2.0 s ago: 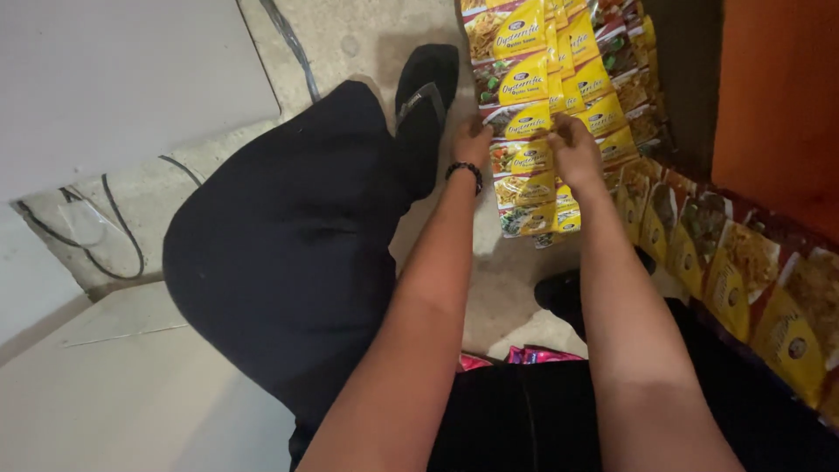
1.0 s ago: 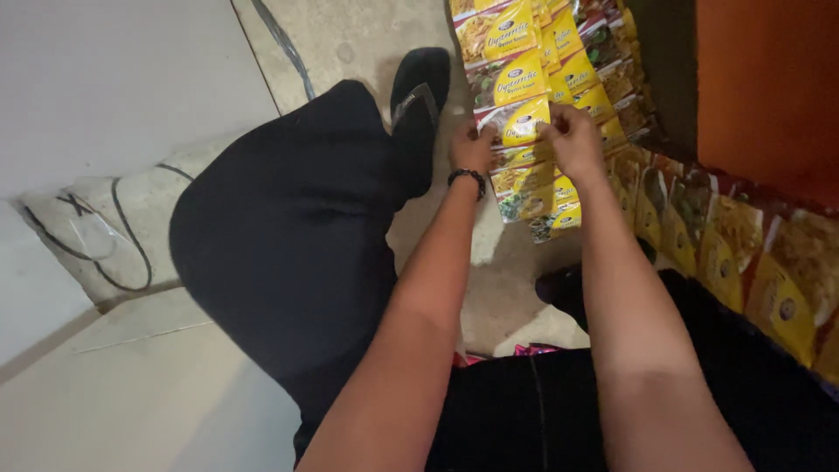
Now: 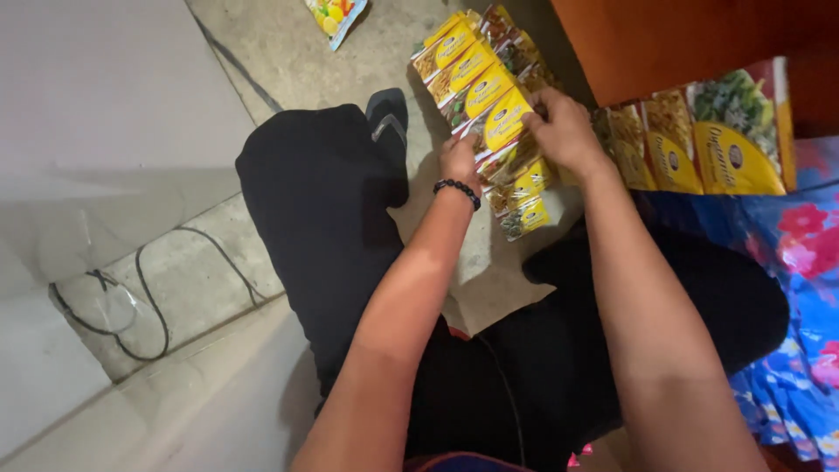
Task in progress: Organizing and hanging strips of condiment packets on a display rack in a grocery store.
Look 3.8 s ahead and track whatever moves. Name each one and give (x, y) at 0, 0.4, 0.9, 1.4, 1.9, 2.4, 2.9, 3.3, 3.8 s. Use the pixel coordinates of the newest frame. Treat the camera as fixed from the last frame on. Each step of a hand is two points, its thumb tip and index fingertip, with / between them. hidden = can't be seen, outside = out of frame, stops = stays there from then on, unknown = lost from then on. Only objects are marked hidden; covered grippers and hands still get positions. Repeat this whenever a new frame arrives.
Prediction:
long yellow oyster sauce sachet strip: (496, 118) (497, 130) (509, 121) (550, 87) (548, 125) (532, 124) (556, 121) (540, 124) (557, 127)
left hand: (473, 133)/(475, 128) (460, 122)/(473, 118) (467, 80)/(475, 71) outside (504, 79)/(530, 88) (492, 63)/(509, 51) (531, 92)/(546, 85) (511, 78)/(533, 68) (533, 104)/(556, 101)
right hand: (528, 115)/(533, 104) (535, 122)/(537, 115) (552, 125)/(551, 116) (611, 87)/(601, 73) (587, 105)/(573, 99) (567, 168)/(553, 147) (610, 97)/(596, 90) (588, 124)/(581, 101) (599, 110)/(591, 88)

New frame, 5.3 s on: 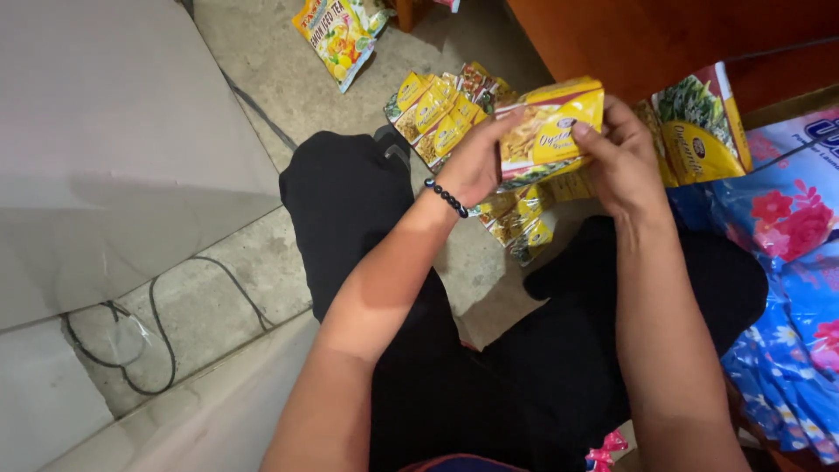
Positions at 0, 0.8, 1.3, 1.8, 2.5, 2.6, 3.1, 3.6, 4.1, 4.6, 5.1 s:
long yellow oyster sauce sachet strip: (548, 134) (553, 142) (542, 115) (554, 122) (571, 125) (579, 132) (585, 132) (533, 137) (551, 160) (521, 146) (555, 143)
left hand: (520, 115)/(537, 105) (535, 139)/(546, 115) (522, 113)/(524, 81) (524, 101)/(541, 89) (536, 116)/(549, 109) (539, 125)/(551, 121) (540, 173)/(521, 173) (513, 108)/(521, 99) (545, 175)/(555, 155) (498, 86)/(521, 94) (544, 129)/(552, 130)
right hand: (579, 124)/(582, 97) (595, 108)/(588, 98) (571, 124)/(565, 107) (583, 121)/(587, 100) (599, 114)/(598, 96) (611, 112)/(613, 93) (639, 112)/(635, 91) (539, 186)/(539, 162) (596, 129)/(577, 124) (532, 179)/(527, 151) (576, 130)/(570, 116)

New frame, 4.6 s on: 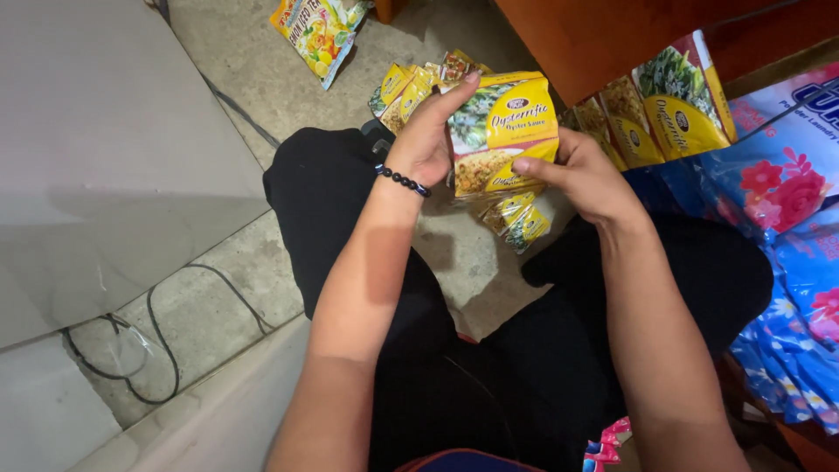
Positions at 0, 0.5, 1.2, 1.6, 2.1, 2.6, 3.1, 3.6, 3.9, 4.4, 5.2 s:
long yellow oyster sauce sachet strip: (503, 136) (537, 130) (517, 142) (515, 129) (535, 128) (517, 136) (534, 137) (527, 142) (519, 140) stops
left hand: (474, 78)/(498, 85) (523, 117)/(534, 118) (495, 102)/(508, 99) (489, 89)/(506, 91) (520, 140)/(521, 133) (484, 84)/(499, 85) (522, 119)/(532, 106) (518, 110)/(528, 104) (502, 97)/(512, 91) (497, 96)/(502, 93) (500, 103)/(506, 97)
right hand: (518, 169)/(511, 141) (557, 116)/(550, 102) (541, 125)/(528, 119) (528, 151)/(523, 121) (570, 110)/(561, 91) (533, 137)/(527, 120) (568, 106)/(555, 95) (574, 104)/(549, 103) (537, 141)/(533, 120) (532, 146)/(531, 119) (536, 140)/(530, 119)

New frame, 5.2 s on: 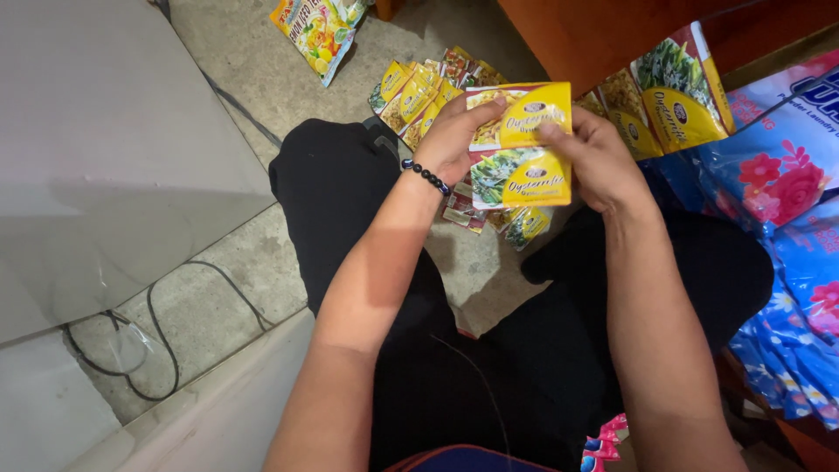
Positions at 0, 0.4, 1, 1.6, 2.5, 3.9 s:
long yellow oyster sauce sachet strip: (520, 144) (530, 163) (518, 157) (502, 178) (522, 173) (550, 162)
left hand: (500, 102)/(506, 96) (495, 94)/(525, 113) (498, 125)/(510, 109) (489, 123)/(516, 136) (492, 111)/(528, 134) (527, 132)/(538, 124)
right hand: (536, 139)/(530, 118) (574, 107)/(560, 115) (595, 123)/(536, 139) (535, 222)/(522, 211) (557, 172)/(550, 144) (588, 154)/(581, 138)

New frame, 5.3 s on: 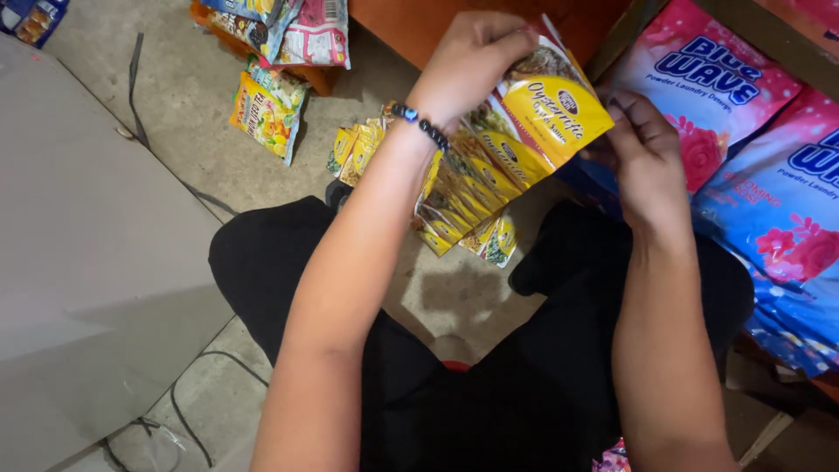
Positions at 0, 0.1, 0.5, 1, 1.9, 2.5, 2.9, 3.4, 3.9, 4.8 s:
long yellow oyster sauce sachet strip: (505, 155) (504, 155) (510, 149) (503, 154) (489, 198) (546, 207) outside outside outside outside
yellow oyster sauce sachet strip: hidden hidden hidden hidden hidden (672, 246) outside outside outside outside
gray plastic hanging string: (616, 63) (616, 63) (616, 63) outside (638, 6) hidden hidden hidden hidden hidden
left hand: (535, 35)/(541, 45) (543, 31)/(546, 48) (551, 32)/(551, 16) (570, 27)/(562, 17) (541, 40)/(533, 53) outside unknown
right hand: (618, 109)/(602, 93) (615, 109)/(599, 99) (649, 91)/(624, 105) (630, 27)/(625, 29) (641, 36)/(641, 27) unknown

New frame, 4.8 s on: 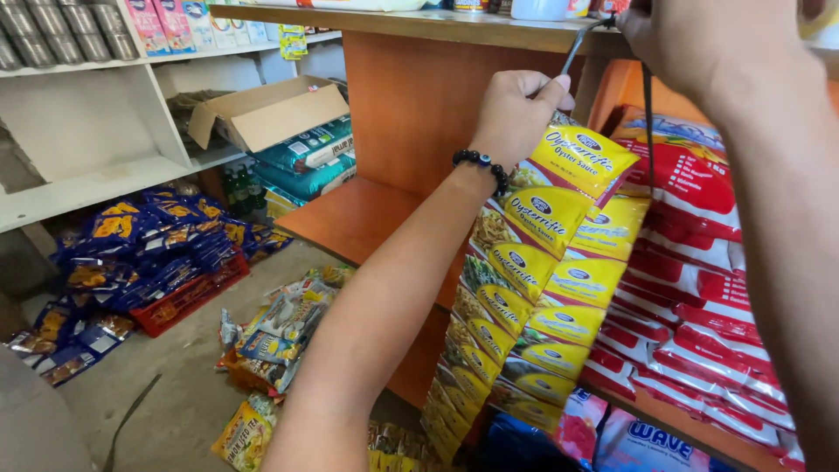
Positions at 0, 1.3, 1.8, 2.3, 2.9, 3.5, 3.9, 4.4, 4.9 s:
long yellow oyster sauce sachet strip: (509, 282) (520, 289) (519, 301) (529, 301) (523, 298) (528, 279) (514, 301) stops
yellow oyster sauce sachet strip: (570, 312) (549, 330) (553, 336) (579, 310) (565, 329) (569, 324) (568, 336) (563, 324) (571, 299)
gray plastic hanging string: (600, 24) (617, 40) (640, 77) (654, 102) (654, 110) (651, 119) (657, 120) (654, 143) (634, 172)
left hand: (565, 80)/(566, 102) (558, 98)/(564, 106) (558, 123)/(545, 127) (535, 196)/(542, 206) (563, 118)/(574, 140) (556, 137)/(573, 154) (562, 151)/(574, 168) (559, 153)/(566, 172) (554, 162)/(542, 190)

